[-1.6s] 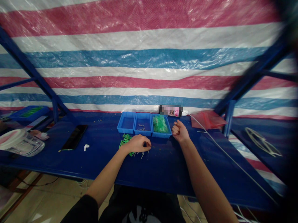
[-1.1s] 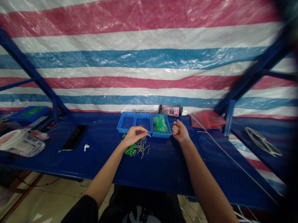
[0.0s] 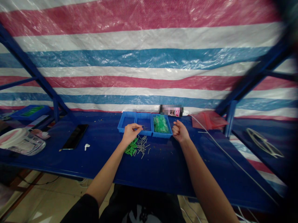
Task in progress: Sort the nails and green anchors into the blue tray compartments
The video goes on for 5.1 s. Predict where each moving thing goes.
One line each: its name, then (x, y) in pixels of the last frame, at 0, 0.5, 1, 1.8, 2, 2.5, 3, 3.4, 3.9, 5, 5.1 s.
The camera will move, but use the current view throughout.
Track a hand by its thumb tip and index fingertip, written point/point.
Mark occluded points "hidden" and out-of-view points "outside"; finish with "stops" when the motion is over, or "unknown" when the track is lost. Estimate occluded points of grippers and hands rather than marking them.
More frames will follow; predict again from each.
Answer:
silver nail: hidden hidden hidden (148, 135) (145, 128) (144, 124) (144, 128) hidden hidden hidden hidden
silver nail: (149, 151) (149, 151) (149, 151) (149, 151) (149, 151) (149, 151) (149, 151) (149, 151) (149, 151) (152, 138) (150, 134)
left hand: (143, 128)/(143, 128) (147, 140)/(150, 137) (150, 146)/(149, 145) (148, 131)/(147, 133) (140, 123)/(141, 126) (139, 123)/(140, 125) (144, 128)/(144, 128) (152, 145)/(152, 142) (150, 154)/(147, 150) (152, 138)/(151, 139) (150, 135)/(149, 135)

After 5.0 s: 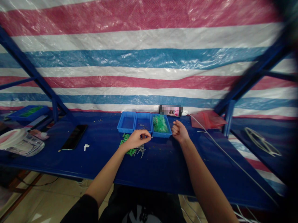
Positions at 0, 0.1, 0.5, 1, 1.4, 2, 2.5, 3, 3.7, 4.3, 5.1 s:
silver nail: (152, 138) (150, 134) (143, 125) (142, 128) hidden hidden hidden hidden hidden hidden hidden
left hand: (151, 138)/(151, 139) (149, 134)/(149, 135) (143, 125)/(142, 126) (141, 128)/(142, 128) (147, 136)/(148, 134) (146, 141)/(149, 141) (148, 143)/(149, 143) (147, 141)/(148, 142) (148, 142)/(147, 142) (149, 142)/(147, 143) (149, 139)/(150, 140)

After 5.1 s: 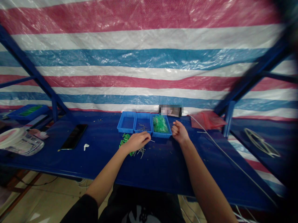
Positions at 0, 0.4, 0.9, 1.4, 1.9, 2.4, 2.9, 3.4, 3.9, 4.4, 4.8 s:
silver nail: (152, 141) (146, 128) (144, 129) hidden hidden hidden hidden hidden hidden hidden hidden
left hand: (149, 139)/(150, 140) (143, 128)/(143, 129) (142, 130)/(143, 129) (145, 141)/(144, 140) (147, 144)/(145, 143) (147, 143)/(146, 144) (147, 140)/(147, 140) (142, 124)/(142, 126) (140, 122)/(140, 124) (143, 127)/(144, 127) (143, 136)/(143, 138)

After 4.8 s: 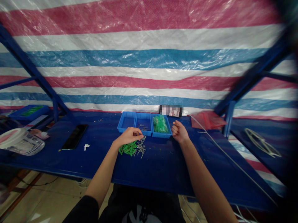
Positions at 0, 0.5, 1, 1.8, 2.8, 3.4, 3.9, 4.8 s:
left hand: (144, 136)/(143, 138) (144, 138)/(139, 139) (141, 139)/(139, 140) (145, 153)/(144, 148) (144, 129)/(145, 127) (142, 125)/(143, 124) (143, 131)/(144, 128) (140, 149)/(139, 146)

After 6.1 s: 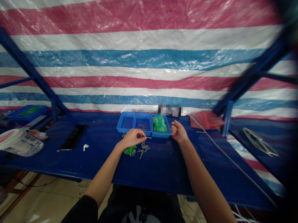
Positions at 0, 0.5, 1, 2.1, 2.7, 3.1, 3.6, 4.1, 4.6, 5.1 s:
silver nail: (149, 138) (148, 118) (144, 129) hidden hidden hidden hidden hidden hidden hidden
silver nail: hidden hidden hidden hidden hidden hidden hidden (145, 143) (145, 129) (144, 126)
left hand: (147, 138)/(146, 138) (145, 120)/(145, 121) (143, 129)/(142, 128) (143, 147)/(142, 146) (142, 147)/(141, 144) (141, 147)/(141, 144) (142, 146)/(141, 144) (145, 141)/(145, 140) (146, 127)/(145, 125) (144, 125)/(143, 124)

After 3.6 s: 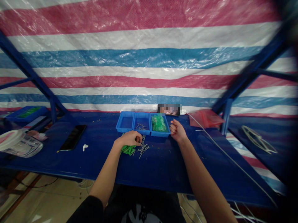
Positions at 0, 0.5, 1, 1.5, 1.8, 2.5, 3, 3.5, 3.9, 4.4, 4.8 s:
silver nail: hidden (144, 142) (144, 128) (143, 126) (142, 126) hidden hidden hidden hidden hidden hidden
silver nail: hidden hidden hidden hidden hidden hidden hidden hidden (147, 137) (144, 125) (143, 124)
left hand: (141, 146)/(140, 143) (144, 141)/(144, 140) (145, 126)/(144, 125) (143, 125)/(142, 123) (141, 126)/(143, 124) (143, 142)/(142, 142) (138, 142)/(140, 142) (141, 142)/(142, 142) (147, 139)/(146, 139) (144, 126)/(142, 127) (143, 125)/(142, 126)

